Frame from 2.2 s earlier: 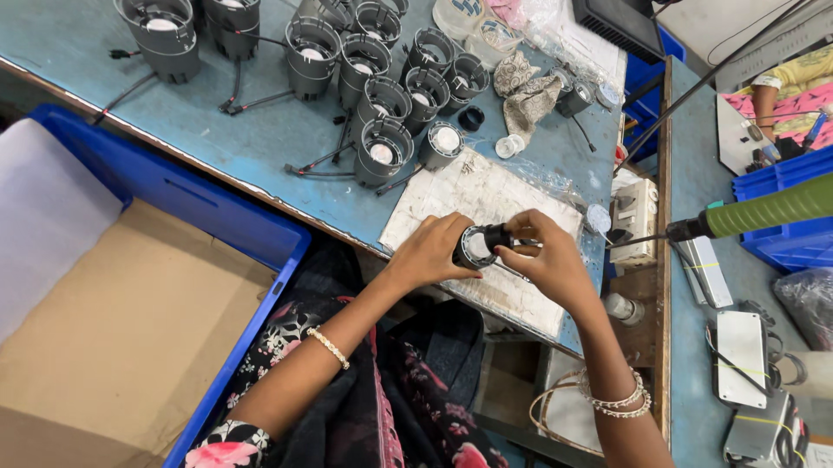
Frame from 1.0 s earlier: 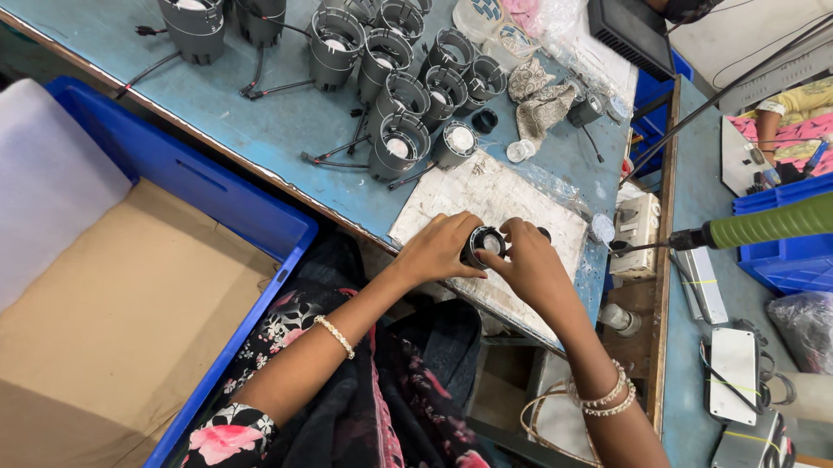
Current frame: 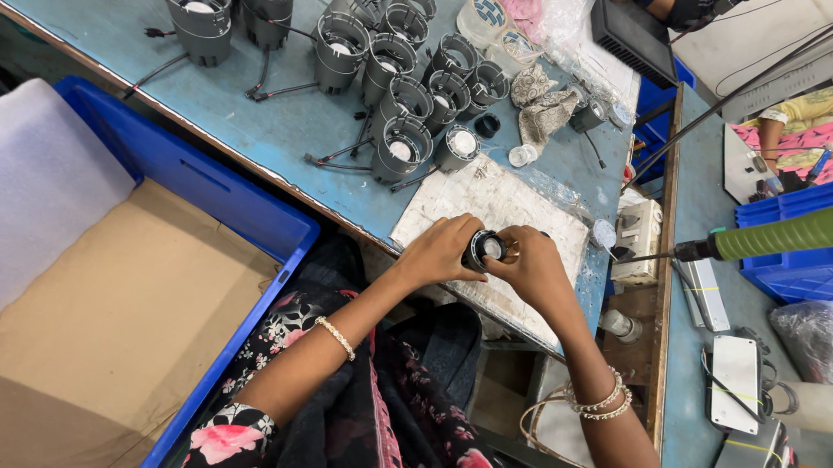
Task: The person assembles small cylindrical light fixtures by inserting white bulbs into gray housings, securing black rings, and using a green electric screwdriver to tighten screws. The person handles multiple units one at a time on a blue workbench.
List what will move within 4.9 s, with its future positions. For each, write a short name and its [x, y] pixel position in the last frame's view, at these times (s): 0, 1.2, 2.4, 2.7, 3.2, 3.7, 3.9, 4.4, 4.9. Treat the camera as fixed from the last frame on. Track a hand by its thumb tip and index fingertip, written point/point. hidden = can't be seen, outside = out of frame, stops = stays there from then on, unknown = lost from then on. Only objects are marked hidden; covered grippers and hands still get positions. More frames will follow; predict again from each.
right hand: [489, 263]/[501, 240] [483, 254]/[507, 249] [481, 250]/[503, 249] [477, 255]/[504, 238] [477, 244]/[508, 253] [476, 245]/[505, 248] [476, 239]/[505, 256] [474, 248]/[503, 259] [477, 266]/[496, 246]

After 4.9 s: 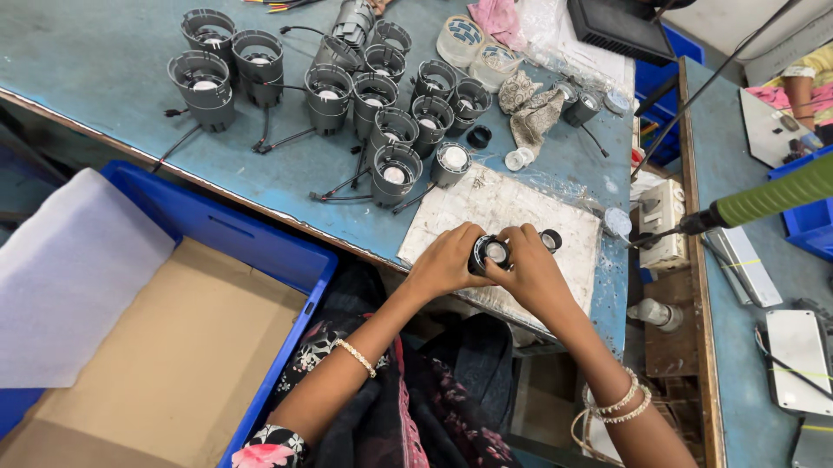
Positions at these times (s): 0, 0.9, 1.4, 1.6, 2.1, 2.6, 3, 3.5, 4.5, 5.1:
right hand: [487, 263]/[502, 240] [479, 257]/[509, 262] [481, 255]/[510, 264] [480, 264]/[507, 248] [480, 253]/[511, 256] [479, 253]/[509, 261] [484, 266]/[501, 248] [484, 261]/[500, 240] [478, 265]/[493, 246] [473, 261]/[492, 248]

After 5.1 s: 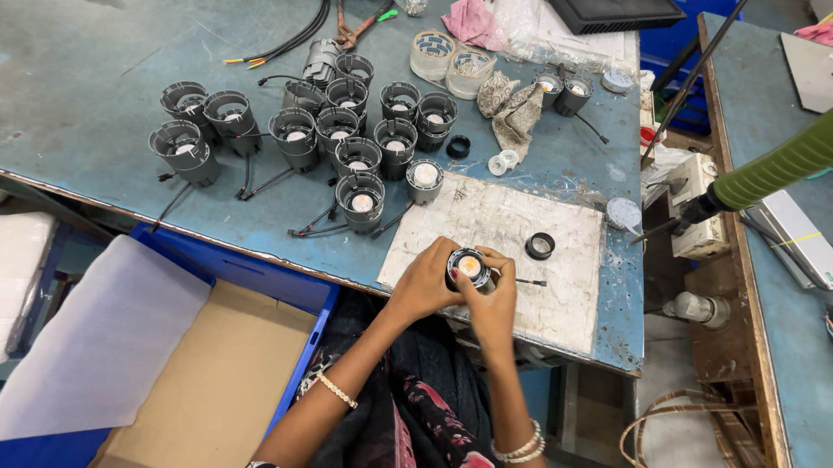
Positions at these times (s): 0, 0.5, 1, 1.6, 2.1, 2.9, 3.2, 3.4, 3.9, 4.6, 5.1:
gray LED light module with wire: [467, 270] [468, 276] [466, 273] [469, 272] [470, 274] [468, 274] [466, 274] [468, 274] [467, 274] [483, 267] [496, 271]
black retaining ring: [469, 266] [469, 270] [468, 267] [469, 268] [471, 270] [469, 270] [467, 270] [467, 270] [468, 270] [488, 264] [498, 269]
left hand: [469, 293]/[458, 256] [468, 294]/[456, 257] [470, 294]/[456, 255] [469, 292]/[456, 256] [470, 295]/[458, 257] [470, 295]/[457, 258] [472, 296]/[456, 258] [469, 295]/[458, 256] [474, 295]/[457, 257] [488, 293]/[472, 255] [493, 294]/[490, 253]
right hand: [457, 274]/[478, 257] [456, 276]/[477, 260] [462, 277]/[477, 251] [456, 271]/[477, 255] [458, 275]/[477, 258] [453, 273]/[481, 257] [465, 282]/[473, 252] [460, 280]/[478, 256] [465, 282]/[474, 255] [476, 278]/[495, 255] [483, 273]/[510, 266]

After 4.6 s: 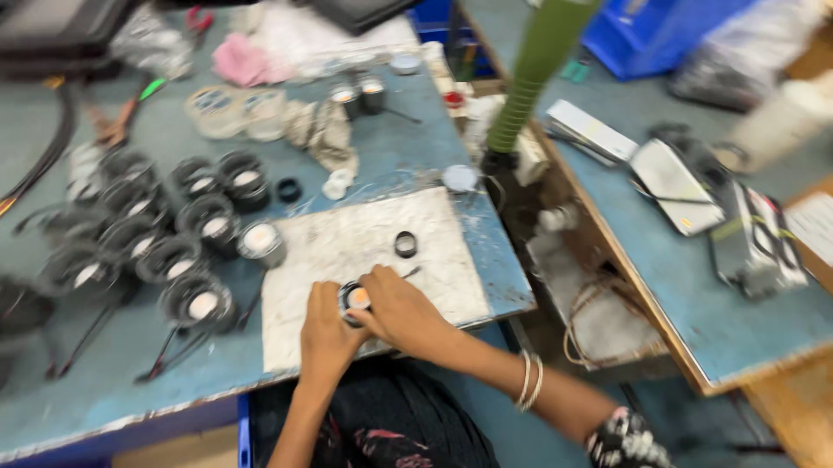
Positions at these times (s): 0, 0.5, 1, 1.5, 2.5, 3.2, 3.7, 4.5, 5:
gray LED light module with wire: [355, 303] [372, 298] [363, 295] [357, 301] [338, 306] [350, 308] [339, 300] stops
black retaining ring: [358, 299] [374, 295] [364, 291] [355, 297] [333, 302] [347, 304] [337, 297] [343, 301] [344, 296]
gray cylindrical housing sleeve: [694, 152] [694, 152] [694, 152] [694, 152] [694, 152] [728, 129] [504, 308] [365, 290] [349, 287]
left hand: [376, 322]/[343, 295] [381, 320]/[360, 284] [377, 313]/[349, 285] [337, 300]/[311, 254] [366, 336]/[305, 288] [366, 329]/[318, 290] [432, 332]/[426, 292] [364, 324]/[322, 283] [357, 326]/[328, 282]
right hand: [353, 317]/[363, 286] [362, 306]/[386, 285] [371, 293]/[386, 296] [390, 291]/[401, 305] [625, 204]/[623, 208] [737, 128]/[744, 121] [538, 298]/[514, 287] [362, 326]/[351, 261] [357, 323]/[336, 262]

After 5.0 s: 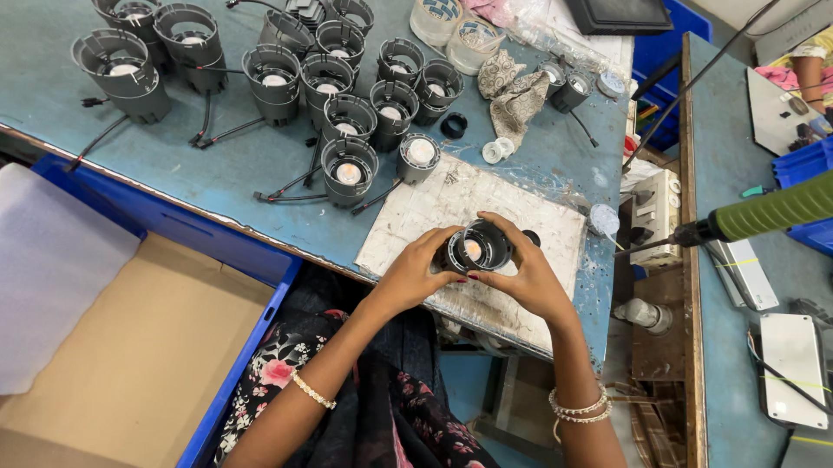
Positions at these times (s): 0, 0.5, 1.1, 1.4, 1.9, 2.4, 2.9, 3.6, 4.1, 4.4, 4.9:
gray LED light module with wire: [459, 254] [461, 255] [461, 254] [463, 283] [479, 293] [480, 298] [482, 297] [482, 300] [482, 300] [478, 300] [475, 299]
gray cylindrical housing sleeve: [484, 244] [484, 245] [478, 246] [471, 252] [467, 269] stops
small screw: hidden hidden hidden hidden hidden hidden hidden hidden [454, 179] [489, 192] [590, 254]
left hand: [463, 281]/[462, 228] [462, 281]/[462, 229] [455, 277]/[457, 228] [470, 288]/[457, 254] [475, 258]/[478, 229] [473, 262]/[485, 241] [472, 262]/[485, 240] [471, 266]/[487, 242] [473, 265]/[487, 240] [469, 266]/[482, 243] [464, 265]/[479, 242]
right hand: [470, 280]/[482, 216] [470, 280]/[482, 216] [462, 280]/[478, 217] [455, 311]/[494, 224] [476, 309]/[482, 236] [456, 299]/[497, 249] [458, 299]/[492, 251] [476, 188]/[473, 177] [458, 184]/[462, 179] [492, 199]/[491, 191] [591, 257]/[589, 255]

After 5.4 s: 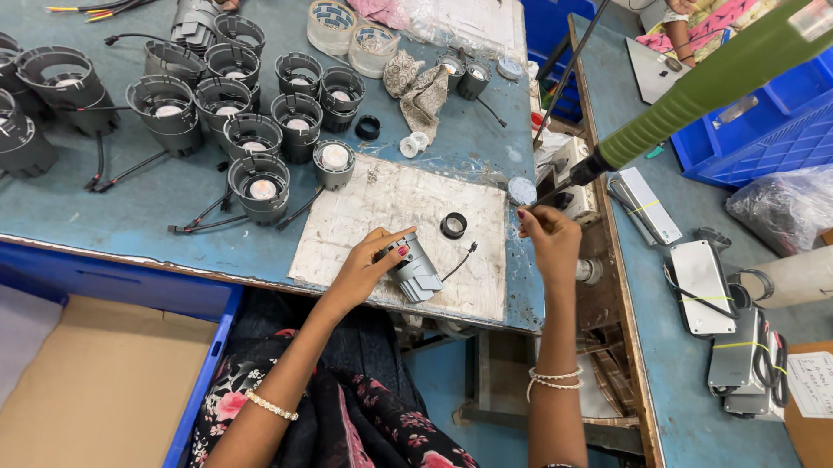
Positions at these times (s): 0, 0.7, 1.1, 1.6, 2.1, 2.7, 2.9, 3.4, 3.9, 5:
gray LED light module with wire: [420, 283] [418, 284] [419, 285] [419, 282] [419, 278] [415, 276] [416, 276] [418, 276] [415, 278] [388, 275]
gray cylindrical housing sleeve: [406, 256] [404, 257] [404, 258] [403, 257] [403, 253] [400, 249] [403, 250] [406, 249] [402, 250] [377, 244]
green electric screwdriver: [709, 85] [681, 119] [671, 107] [570, 142] [567, 144] [557, 142] [555, 150] [558, 153] [618, 94] [737, 125]
small screw: [519, 209] [508, 228] [481, 250] [388, 261] [382, 260] hidden hidden hidden hidden hidden
left hand: [403, 253]/[414, 230] [403, 253]/[412, 230] [401, 254]/[413, 230] [403, 252]/[413, 228] [404, 250]/[413, 226] [427, 306]/[403, 222] [429, 298]/[405, 225] [431, 297]/[408, 225] [421, 301]/[408, 227] [400, 294]/[372, 221]
right hand: [522, 211]/[520, 211] [701, 163]/[655, 127] [742, 137]/[622, 145] [619, 200]/[491, 176] [617, 197]/[484, 179] [601, 185]/[482, 182] [607, 199]/[488, 185] [591, 196]/[487, 184] [660, 136]/[553, 132] [405, 184]/[401, 178]

